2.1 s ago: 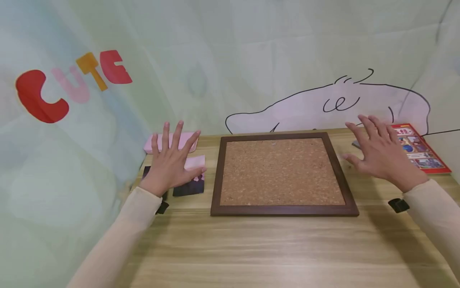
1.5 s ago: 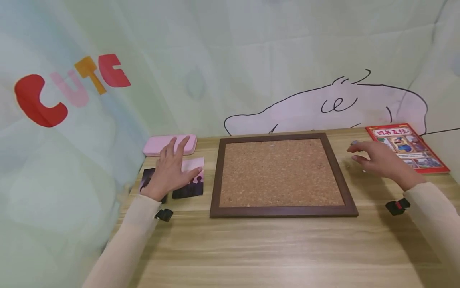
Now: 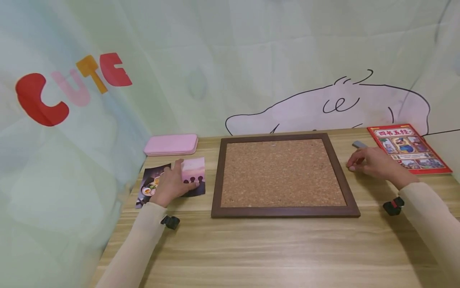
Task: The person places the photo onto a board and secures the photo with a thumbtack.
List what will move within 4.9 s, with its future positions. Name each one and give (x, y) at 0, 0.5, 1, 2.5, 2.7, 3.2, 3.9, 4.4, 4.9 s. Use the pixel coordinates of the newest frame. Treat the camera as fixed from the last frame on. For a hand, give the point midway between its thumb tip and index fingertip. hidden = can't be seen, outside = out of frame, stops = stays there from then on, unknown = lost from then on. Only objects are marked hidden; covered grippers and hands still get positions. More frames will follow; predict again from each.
pink sunset silhouette photo: (191, 176) (191, 176) (191, 171) (218, 162) (221, 163) (232, 163) (238, 164) (240, 166) (242, 168)
small metal thumbtack: (350, 168) (349, 166) (345, 152) (306, 148) (300, 149) (287, 145) (266, 150) (253, 153) (249, 153)
left hand: (182, 170) (174, 168) (171, 163) (197, 154) (201, 155) (213, 155) (219, 157) (221, 158) (223, 161)
right hand: (339, 167) (339, 165) (335, 153) (296, 149) (290, 149) (278, 145) (258, 149) (246, 153) (241, 152)

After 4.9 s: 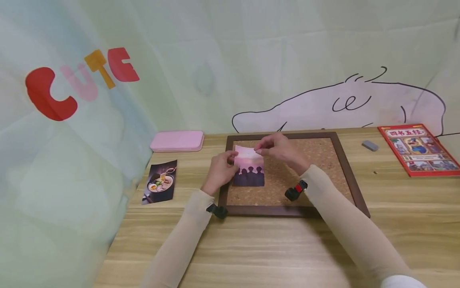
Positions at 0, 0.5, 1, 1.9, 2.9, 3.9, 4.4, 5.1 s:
small metal thumbtack: (256, 151) (251, 152) stops
right hand: (248, 150) (244, 152) stops

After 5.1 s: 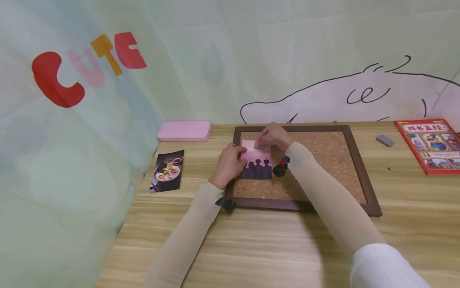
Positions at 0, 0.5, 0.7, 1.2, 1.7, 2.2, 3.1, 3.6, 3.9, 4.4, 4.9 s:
left hand: (238, 155) (238, 155) (238, 155) (238, 156) (237, 156) (220, 147) (175, 141) (168, 146) (164, 150) (161, 155) (160, 159)
right hand: (248, 144) (248, 145) (250, 143) (249, 144) (278, 134) (311, 127) (355, 133) (374, 140) (384, 149) (382, 160) (380, 164)

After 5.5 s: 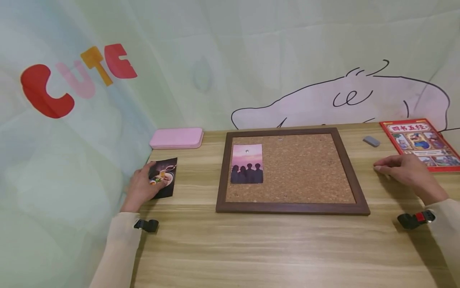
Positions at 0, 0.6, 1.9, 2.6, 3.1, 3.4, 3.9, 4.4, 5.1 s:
dark ramen bowl photo: (161, 178) (162, 178) (168, 172) (185, 162) (197, 157) (206, 157) (221, 153) (231, 153) (248, 148)
small metal thumbtack: (375, 168) (376, 167) (380, 157) (376, 151) (366, 149) (359, 147) (344, 144) (331, 140) (325, 138)
left hand: (153, 171) (154, 173) (152, 164) (167, 155) (180, 150) (188, 150) (204, 146) (214, 145) (230, 138)
right hand: (367, 164) (367, 164) (370, 153) (364, 150) (352, 147) (346, 145) (332, 141) (321, 139) (314, 136)

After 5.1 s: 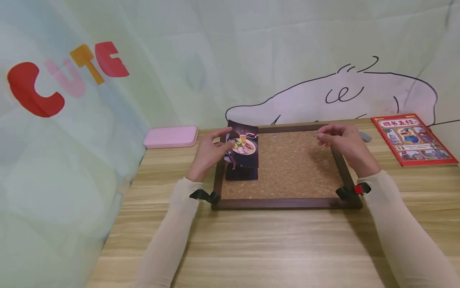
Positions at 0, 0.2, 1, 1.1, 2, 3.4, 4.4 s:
dark ramen bowl photo: (242, 145) (249, 144) (279, 144) (282, 144) (299, 147) (313, 156) (312, 156)
small metal thumbtack: (318, 134) (315, 133) (316, 132) (316, 132) (313, 133) (315, 137) (308, 141)
left hand: (225, 136) (232, 134) (256, 139) (259, 139) (276, 143) (290, 151) (291, 152)
right hand: (307, 133) (306, 132) (307, 131) (308, 131) (305, 132) (305, 135) (299, 142)

